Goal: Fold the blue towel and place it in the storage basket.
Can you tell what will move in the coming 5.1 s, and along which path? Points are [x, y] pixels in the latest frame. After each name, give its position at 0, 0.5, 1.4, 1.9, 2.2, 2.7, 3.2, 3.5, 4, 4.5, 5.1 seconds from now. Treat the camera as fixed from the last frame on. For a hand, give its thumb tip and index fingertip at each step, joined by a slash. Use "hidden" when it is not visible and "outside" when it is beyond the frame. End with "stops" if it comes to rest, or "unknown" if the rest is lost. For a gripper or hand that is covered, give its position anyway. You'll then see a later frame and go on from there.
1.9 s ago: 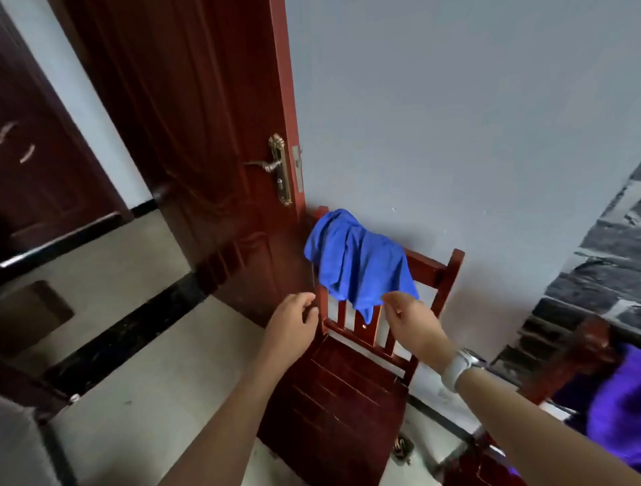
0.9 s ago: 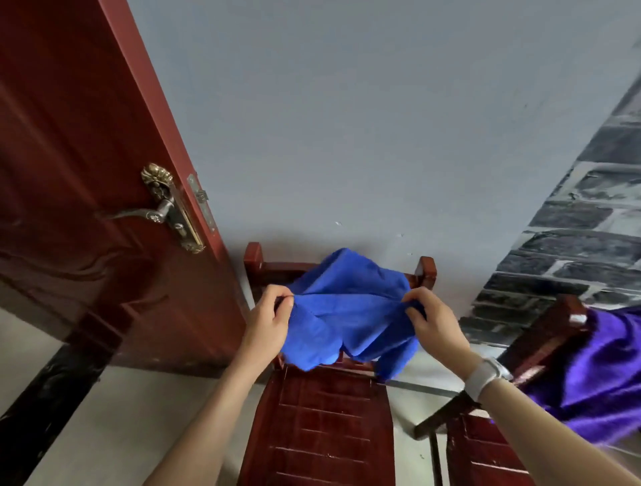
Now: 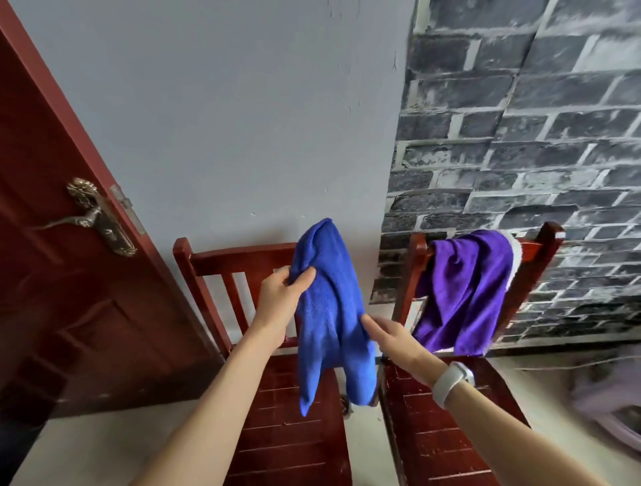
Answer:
blue towel: [333, 311] [319, 350] [297, 378] [297, 365] [299, 352] [284, 346] [268, 345] [258, 320] [264, 388] [275, 421] [279, 416]
left hand: [316, 269]/[312, 278] [268, 290]/[266, 295] [247, 335]/[233, 341] [218, 337]/[224, 328] [214, 322]/[214, 303] [190, 314]/[199, 309] [188, 311]/[194, 306] [178, 307]/[188, 299] [188, 439]/[199, 430] [205, 483]/[213, 478] [243, 379]/[243, 368]
right hand: [359, 320]/[357, 334] [358, 304]/[343, 306] [370, 335]/[376, 344] [401, 326]/[392, 327] [403, 304]/[395, 303] [389, 304]/[387, 300] [364, 306]/[365, 308] [348, 300]/[348, 301] [340, 432]/[341, 430] outside [324, 372]/[325, 360]

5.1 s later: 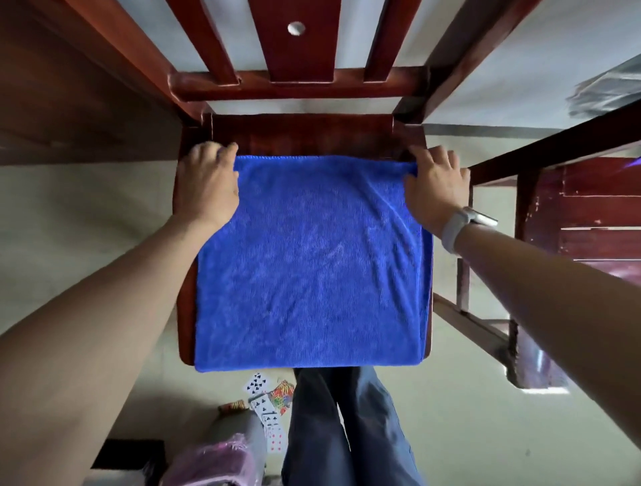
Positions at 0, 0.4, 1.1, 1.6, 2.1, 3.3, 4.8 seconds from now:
blue towel: [314, 263] [314, 282] [313, 280] [320, 299] [306, 431] hidden [315, 263]
left hand: [230, 173]/[227, 147] [232, 264]/[240, 267] [231, 200]/[234, 196] [209, 233]/[207, 231] [42, 332]/[63, 323] unknown
right hand: [411, 176]/[414, 149] [405, 259]/[400, 265] [422, 197]/[418, 194] [474, 225]/[466, 223] outside unknown

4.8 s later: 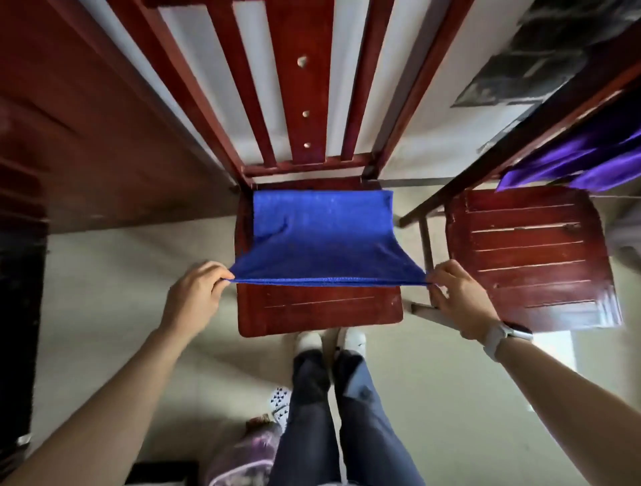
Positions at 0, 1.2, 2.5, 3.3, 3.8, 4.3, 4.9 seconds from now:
left hand: [224, 279]/[229, 278] [250, 251]/[253, 247] [255, 209]/[257, 209] [254, 202]/[252, 205] [292, 232]/[289, 213] [296, 234]/[289, 212] [318, 269]/[314, 249]
right hand: [432, 285]/[426, 279] [403, 248]/[401, 245] [341, 216]/[332, 209] [319, 204]/[318, 199] [322, 232]/[320, 214] [396, 216]/[399, 214] [389, 230]/[391, 233]

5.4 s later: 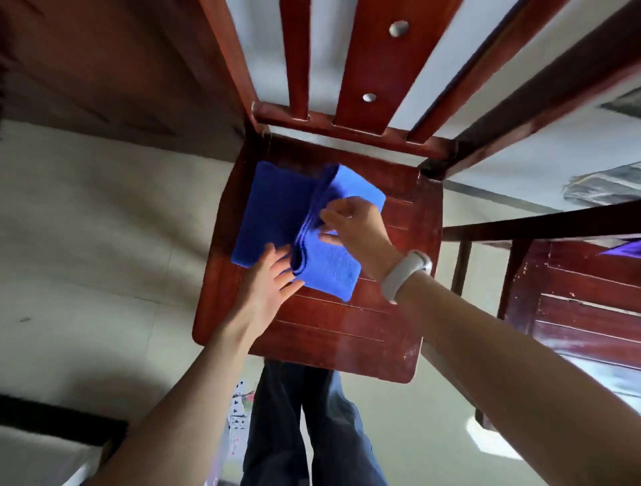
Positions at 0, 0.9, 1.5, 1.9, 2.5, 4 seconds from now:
blue towel: [309, 228] [293, 229] [284, 229] [283, 226] [288, 222] [299, 233]
left hand: [277, 245]/[297, 246] [298, 261]/[286, 246] [226, 247]/[230, 246] [226, 249]/[233, 251] [283, 252]/[277, 222] [290, 289]/[260, 270]
right hand: [320, 212]/[321, 214] [325, 188]/[323, 182] [270, 169]/[275, 158] [268, 217]/[260, 196] [309, 213]/[304, 185] [324, 250]/[331, 259]

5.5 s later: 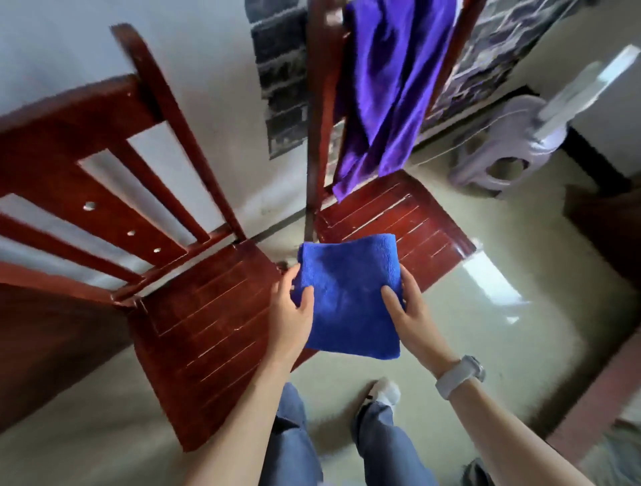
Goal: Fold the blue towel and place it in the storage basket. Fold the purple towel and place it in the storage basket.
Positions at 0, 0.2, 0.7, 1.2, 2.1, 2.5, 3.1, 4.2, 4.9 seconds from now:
blue towel: [350, 296] [479, 300] outside outside outside outside outside outside hidden
left hand: [313, 285]/[306, 262] [432, 275]/[427, 253] outside outside outside outside outside outside outside
right hand: [385, 286]/[390, 259] [543, 303]/[536, 266] outside outside outside outside outside outside outside

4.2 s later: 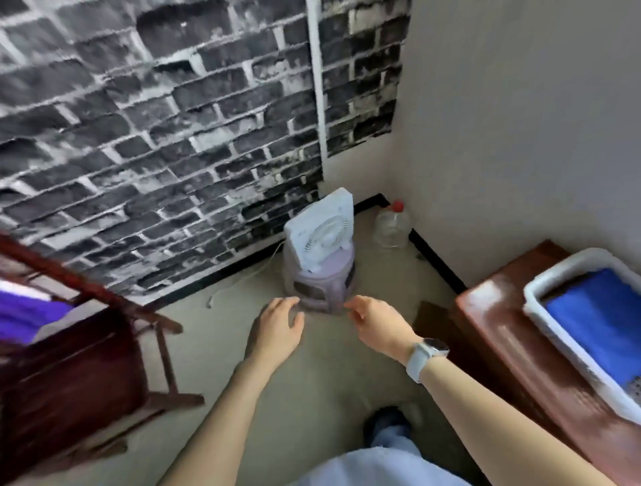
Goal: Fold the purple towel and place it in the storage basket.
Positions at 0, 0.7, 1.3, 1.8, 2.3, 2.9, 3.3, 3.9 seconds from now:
purple towel: [25, 316] [25, 316] [25, 316] [19, 283] outside outside outside [23, 297]
left hand: [297, 313]/[293, 301] outside outside outside outside outside outside outside
right hand: [352, 312]/[344, 309] outside outside outside outside outside outside outside

